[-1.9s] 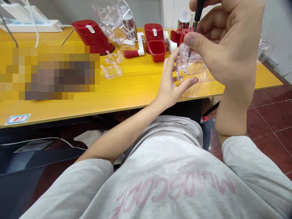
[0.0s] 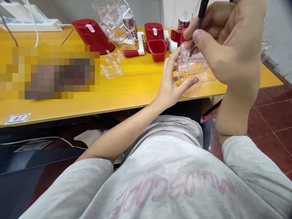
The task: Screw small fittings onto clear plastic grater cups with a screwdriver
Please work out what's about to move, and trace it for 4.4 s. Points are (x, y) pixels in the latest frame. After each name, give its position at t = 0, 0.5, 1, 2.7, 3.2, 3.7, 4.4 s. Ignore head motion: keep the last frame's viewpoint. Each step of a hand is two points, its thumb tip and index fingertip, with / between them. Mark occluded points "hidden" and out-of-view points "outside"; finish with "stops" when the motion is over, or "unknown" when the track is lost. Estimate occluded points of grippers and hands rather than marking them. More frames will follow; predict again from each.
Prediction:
left hand: (197, 81)/(189, 48) (196, 83)/(184, 45) (197, 83)/(184, 45) (198, 80)/(188, 44) (196, 81)/(183, 43) (197, 82)/(189, 45) (196, 83)/(184, 42)
right hand: (168, 41)/outside (173, 37)/outside (154, 34)/outside (173, 45)/outside (185, 33)/outside (170, 53)/outside (160, 35)/outside

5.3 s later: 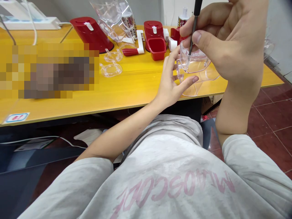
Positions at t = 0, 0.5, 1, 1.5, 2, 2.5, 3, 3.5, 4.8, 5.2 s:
left hand: (197, 83)/(190, 39) (193, 82)/(182, 44) (195, 82)/(184, 40) (196, 80)/(183, 41) (195, 81)/(184, 41) (194, 82)/(182, 41) (194, 82)/(182, 42) (195, 82)/(187, 41) (195, 82)/(185, 41) (196, 81)/(184, 43)
right hand: (215, 45)/outside (176, 39)/outside (197, 36)/(189, 2) (209, 30)/outside (196, 27)/outside (203, 35)/outside (177, 10)/outside (212, 33)/outside (204, 32)/outside (208, 31)/outside

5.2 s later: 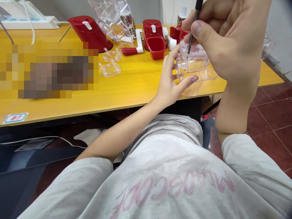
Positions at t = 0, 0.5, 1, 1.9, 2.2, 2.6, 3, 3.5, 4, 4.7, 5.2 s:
right hand: (207, 29)/outside (206, 28)/outside (201, 37)/(187, 4) (190, 17)/outside (216, 35)/outside (185, 22)/outside (171, 2)/outside (200, 26)/outside (203, 33)/outside (200, 32)/outside (169, 21)/outside

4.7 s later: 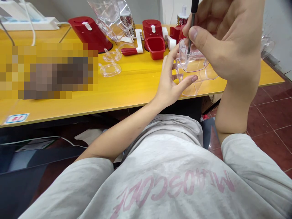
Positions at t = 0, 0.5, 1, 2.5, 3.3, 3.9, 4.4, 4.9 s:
screwdriver with red and black handle: (193, 15) (193, 16) (194, 16) (198, 15) (196, 15) (202, 15) (200, 7) (194, 8)
clear plastic grater cup: (195, 66) (195, 66) (195, 66) (195, 66) (195, 66) (183, 58) (180, 58) (176, 57)
left hand: (196, 80)/(185, 42) (195, 81)/(183, 41) (196, 82)/(188, 42) (192, 81)/(184, 41) (196, 75)/(184, 40) (190, 81)/(170, 31) (185, 77)/(182, 46) (183, 66)/(179, 45)
right hand: (200, 32)/outside (168, 21)/outside (203, 38)/outside (195, 39)/outside (215, 48)/outside outside (206, 12)/outside (196, 28)/outside

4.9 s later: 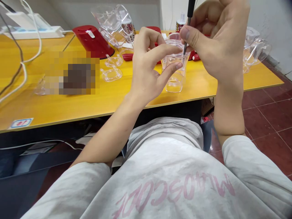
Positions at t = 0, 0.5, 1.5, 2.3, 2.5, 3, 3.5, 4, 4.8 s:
left hand: (181, 71)/(177, 51) (181, 69)/(178, 52) (184, 75)/(178, 52) (185, 83)/(181, 51) (185, 82)/(180, 50) (185, 81)/(180, 51) (185, 77)/(179, 52) (186, 77)/(178, 50) (184, 74)/(177, 51)
right hand: (193, 35)/outside (163, 46)/(177, 8) (188, 30)/outside (202, 34)/outside (207, 39)/outside (197, 35)/outside (161, 46)/outside (198, 32)/outside (194, 36)/(193, 2)

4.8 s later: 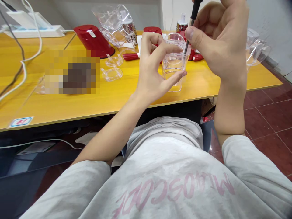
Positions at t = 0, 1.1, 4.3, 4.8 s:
screwdriver with red and black handle: (194, 18) (193, 19) (204, 25) (188, 59)
right hand: (195, 36)/(195, 3) (176, 38)/outside (194, 43)/(200, 18) (186, 75)/(190, 72)

